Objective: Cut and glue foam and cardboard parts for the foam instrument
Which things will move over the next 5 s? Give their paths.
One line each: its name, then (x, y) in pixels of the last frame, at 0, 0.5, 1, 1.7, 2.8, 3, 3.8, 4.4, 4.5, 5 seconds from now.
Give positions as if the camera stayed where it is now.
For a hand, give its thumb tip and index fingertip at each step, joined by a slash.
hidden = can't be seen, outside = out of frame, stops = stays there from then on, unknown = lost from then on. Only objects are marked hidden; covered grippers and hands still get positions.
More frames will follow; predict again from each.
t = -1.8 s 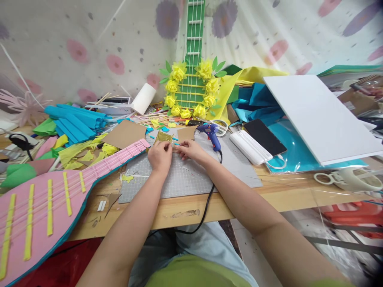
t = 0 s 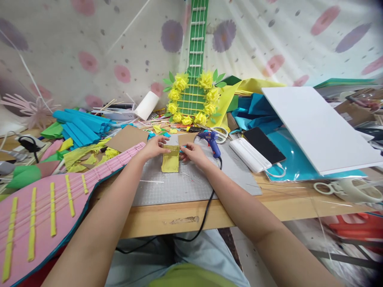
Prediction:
yellow cardboard headstock piece with blue pegs: (171, 159) (171, 146) (172, 146) (162, 142) (168, 147) stops
blue hot glue gun: (211, 140) (211, 140) (211, 140) (210, 138) (198, 145) stops
left hand: (171, 152)/(170, 142) (167, 143)/(166, 141) (165, 151)/(170, 147) (157, 147)/(161, 143) (159, 150)/(168, 145) stops
right hand: (180, 148)/(181, 149) (183, 141)/(184, 140) (214, 149)/(221, 149) (206, 139)/(204, 144) (193, 148)/(199, 156) (192, 148)/(198, 155) stops

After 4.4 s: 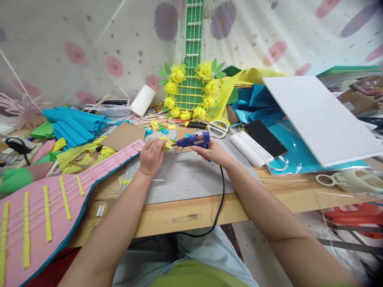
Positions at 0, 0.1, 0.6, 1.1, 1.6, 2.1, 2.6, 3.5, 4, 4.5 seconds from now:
yellow cardboard headstock piece with blue pegs: (167, 143) (167, 144) (167, 144) (167, 144) (158, 142) (162, 147) (168, 149) (170, 151) (172, 149) (172, 148)
blue hot glue gun: (196, 141) (196, 141) (196, 141) (196, 141) (216, 130) (209, 133) (211, 137) stops
left hand: (158, 148)/(166, 142) (158, 148)/(166, 142) (158, 148)/(167, 142) (158, 148)/(166, 142) (151, 146)/(151, 137) (156, 144)/(151, 137) (161, 148)/(159, 141) (163, 154)/(163, 145) (164, 151)/(165, 147) (165, 151)/(166, 149)
right hand: (190, 147)/(198, 152) (190, 147)/(199, 152) (190, 147)/(198, 152) (191, 147)/(197, 151) (210, 130)/(209, 138) (204, 136)/(209, 140) (210, 129)/(214, 122) (183, 149)/(183, 149) stops

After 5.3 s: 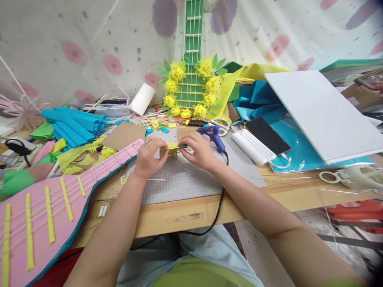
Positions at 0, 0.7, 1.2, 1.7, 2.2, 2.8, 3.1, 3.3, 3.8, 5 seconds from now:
yellow cardboard headstock piece with blue pegs: (172, 148) (174, 148) (174, 148) (172, 153) (178, 158) (177, 152) (180, 152) (179, 152) (175, 146) (175, 147)
left hand: (166, 150)/(167, 149) (167, 151)/(168, 149) (167, 152)/(167, 150) (162, 145)/(151, 140) (169, 149)/(158, 143) (171, 151)/(165, 145) stops
right hand: (181, 148)/(179, 148) (182, 148)/(180, 148) (182, 148)/(176, 138) (183, 144)/(187, 130) (179, 148)/(187, 135) (188, 140)/(189, 139) (191, 141)/(191, 141) (190, 141)/(191, 141) (189, 144)/(189, 144) (190, 142)/(189, 144)

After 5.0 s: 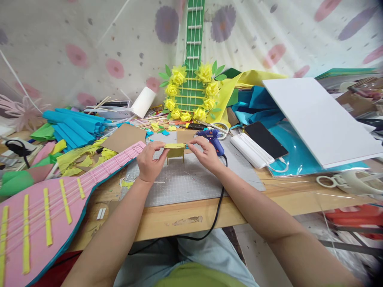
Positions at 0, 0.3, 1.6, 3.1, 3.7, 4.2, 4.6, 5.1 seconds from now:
yellow cardboard headstock piece with blue pegs: (175, 150) (176, 150) (171, 151) (166, 137) (170, 141) (173, 150) (175, 152) (178, 153)
left hand: (167, 150)/(164, 146) (168, 150)/(164, 147) (160, 145)/(146, 144) (165, 139)/(158, 138) (163, 134)/(151, 129) (165, 139)/(152, 137) (170, 144)/(158, 140) (171, 144)/(159, 141)
right hand: (189, 145)/(188, 147) (185, 151)/(184, 141) (188, 146)/(192, 131) (173, 130)/(172, 136) (179, 115)/(180, 120) (175, 140)/(180, 132) stops

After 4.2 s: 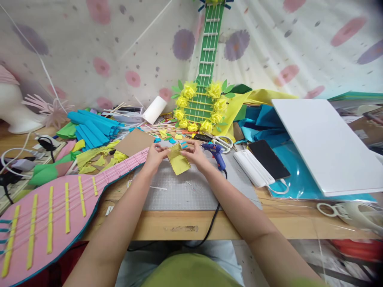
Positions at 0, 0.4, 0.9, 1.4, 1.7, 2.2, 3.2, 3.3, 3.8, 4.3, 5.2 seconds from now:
left hand: (172, 149)/(160, 146) (176, 154)/(166, 148) (177, 154)/(166, 150) (177, 156)/(167, 150) (177, 156)/(167, 149) (176, 158)/(168, 151) (178, 156)/(178, 157) (177, 157)/(178, 158) (177, 157)/(176, 157) (178, 156)/(175, 159) (175, 154)/(173, 158)
right hand: (181, 151)/(187, 143) (180, 152)/(186, 145) (179, 152)/(186, 145) (179, 153)/(186, 146) (180, 152)/(187, 144) (181, 157)/(181, 156) stops

